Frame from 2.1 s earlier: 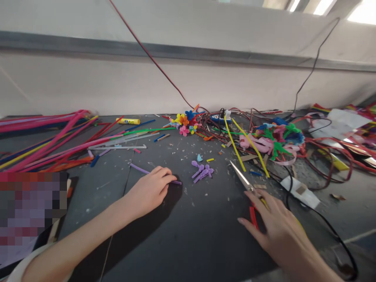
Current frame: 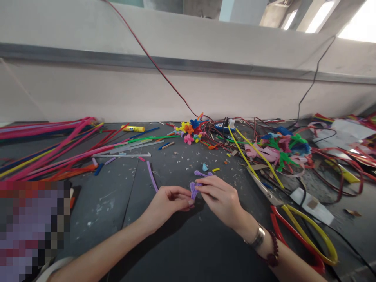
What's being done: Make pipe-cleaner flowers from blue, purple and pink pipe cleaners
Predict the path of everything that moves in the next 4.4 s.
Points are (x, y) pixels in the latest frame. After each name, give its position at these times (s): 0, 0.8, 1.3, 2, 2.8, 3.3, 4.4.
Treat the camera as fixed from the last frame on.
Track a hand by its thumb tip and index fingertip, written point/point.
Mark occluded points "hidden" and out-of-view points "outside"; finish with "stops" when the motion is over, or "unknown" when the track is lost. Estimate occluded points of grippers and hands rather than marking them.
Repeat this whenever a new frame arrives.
purple pipe-cleaner flower: (193, 190) (192, 196) (190, 192) (185, 184) (187, 187) (184, 182) (189, 187)
purple pipe-cleaner petal: (209, 175) (209, 175) (209, 175) (209, 175) (209, 175) (207, 179) (197, 185)
left hand: (195, 203)/(194, 197) (196, 204)/(196, 202) (195, 203)/(195, 204) (190, 192)/(189, 192) (190, 196)/(190, 194) (188, 192)/(186, 194) (191, 197)/(189, 196)
right hand: (203, 191)/(194, 190) (199, 193)/(192, 189) (212, 173)/(209, 173) (196, 187)/(194, 189) (191, 193)/(192, 195) (218, 176)/(211, 174) (205, 192)/(193, 188)

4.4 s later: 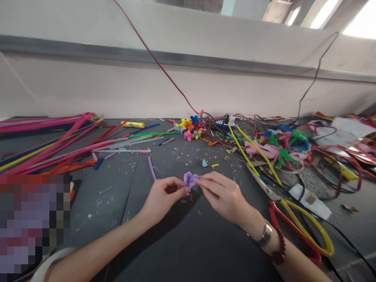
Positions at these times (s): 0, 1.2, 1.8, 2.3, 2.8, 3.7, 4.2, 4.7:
purple pipe-cleaner flower: (189, 180) (189, 179) (186, 175) (190, 179) (191, 182) (190, 189) (189, 192) (192, 200)
purple pipe-cleaner petal: (197, 179) (207, 176) (198, 181) (194, 186) hidden hidden hidden hidden
left hand: (191, 191)/(189, 190) (190, 190)/(189, 190) (187, 185)/(185, 187) (190, 187)/(188, 188) (193, 193)/(191, 194) (194, 201)/(193, 203) (195, 207)/(194, 206) (196, 219)/(193, 215)
right hand: (205, 186)/(193, 182) (214, 172)/(205, 168) (209, 179)/(203, 179) (203, 185)/(196, 184) (199, 187)/(195, 183) (192, 200)/(191, 197) (191, 201)/(187, 201) (191, 214)/(189, 209)

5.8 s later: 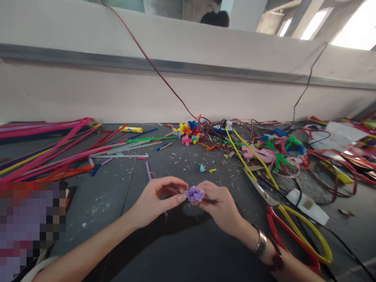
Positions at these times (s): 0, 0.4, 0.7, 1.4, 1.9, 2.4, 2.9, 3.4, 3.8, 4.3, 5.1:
purple pipe-cleaner flower: (195, 194) (192, 197) (191, 200) (183, 206) (185, 201) (184, 201) (184, 208) (189, 193) (195, 190) (188, 198) (192, 199)
left hand: (186, 200)/(190, 191) (186, 195)/(189, 197) (184, 194)/(185, 194) (183, 200)/(188, 197) (183, 207)/(183, 215) (183, 205)/(188, 205) (178, 209)/(184, 211) (181, 204)/(181, 197) (189, 199)/(190, 189) (188, 207)/(191, 209) (189, 204)/(190, 207)
right hand: (192, 203)/(188, 206) (190, 204)/(186, 209) (191, 205)/(187, 211) (184, 216)/(186, 223) (185, 214)/(185, 215) (186, 210)/(186, 210) (186, 209)/(184, 210) (193, 202)/(190, 205) (196, 200)/(196, 201) (193, 206)/(189, 205) (194, 204)/(192, 205)

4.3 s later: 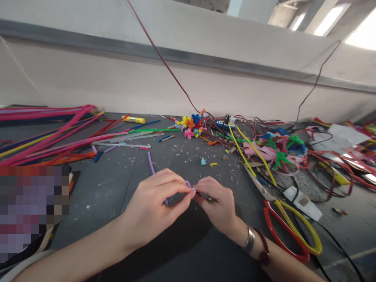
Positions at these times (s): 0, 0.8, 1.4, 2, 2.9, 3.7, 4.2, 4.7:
left hand: (190, 194)/(193, 196) (191, 192)/(191, 194) (189, 189)/(193, 187) (186, 178)/(190, 178) (193, 195)/(196, 201) (194, 203)/(193, 207) (189, 190)/(188, 190) (187, 189)/(190, 188)
right hand: (193, 195)/(190, 193) (195, 193)/(193, 194) (191, 201)/(189, 201) (192, 198)/(192, 200) (193, 191)/(193, 197) (192, 200)/(191, 204) (191, 191)/(186, 189) (190, 195)/(184, 191)

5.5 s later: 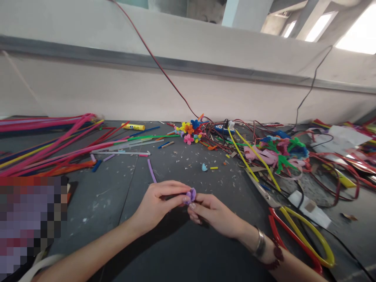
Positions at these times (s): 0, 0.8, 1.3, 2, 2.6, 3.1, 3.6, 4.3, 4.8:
purple pipe-cleaner flower: (191, 196) (193, 192) (195, 198) (196, 206) (198, 211) (207, 191) (201, 198) (200, 198) (201, 220)
left hand: (187, 197)/(193, 192) (185, 196)/(195, 185) (186, 202)/(199, 190) (187, 207)/(203, 199) (190, 210)/(205, 204) (192, 198)/(197, 192) (197, 209)/(201, 212) (196, 205)/(199, 214) (198, 236)/(194, 235)
right hand: (190, 204)/(185, 211) (194, 198)/(191, 209) (194, 203)/(195, 216) (192, 209)/(200, 237) (189, 215)/(199, 246) (201, 192)/(191, 197) (194, 203)/(179, 200) (194, 209)/(195, 209) (197, 241)/(192, 229)

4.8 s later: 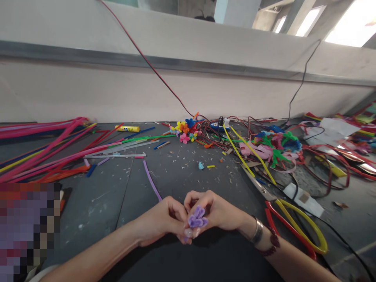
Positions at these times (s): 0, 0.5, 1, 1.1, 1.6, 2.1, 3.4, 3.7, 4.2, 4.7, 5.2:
purple pipe-cleaner flower: (197, 219) (199, 215) (194, 194) (193, 194) (195, 198) (196, 203) (194, 195) (193, 195) (190, 191) (192, 195) (189, 189)
left hand: (195, 235)/(192, 234) (191, 224)/(192, 229) (190, 204)/(190, 203) (190, 204)/(190, 203) (190, 204)/(191, 204) (193, 207)/(194, 209) (189, 202)/(189, 203) (190, 202)/(191, 205) (186, 198)/(185, 203) (188, 204)/(189, 206) (184, 197)/(185, 198)
right hand: (194, 240)/(189, 228) (195, 234)/(187, 221) (193, 208)/(191, 186) (193, 205)/(190, 187) (197, 194)/(192, 190) (195, 196)/(192, 197) (197, 191)/(198, 198) (197, 191)/(198, 198) (199, 190)/(195, 199) (198, 190)/(197, 199) (196, 193)/(193, 203)

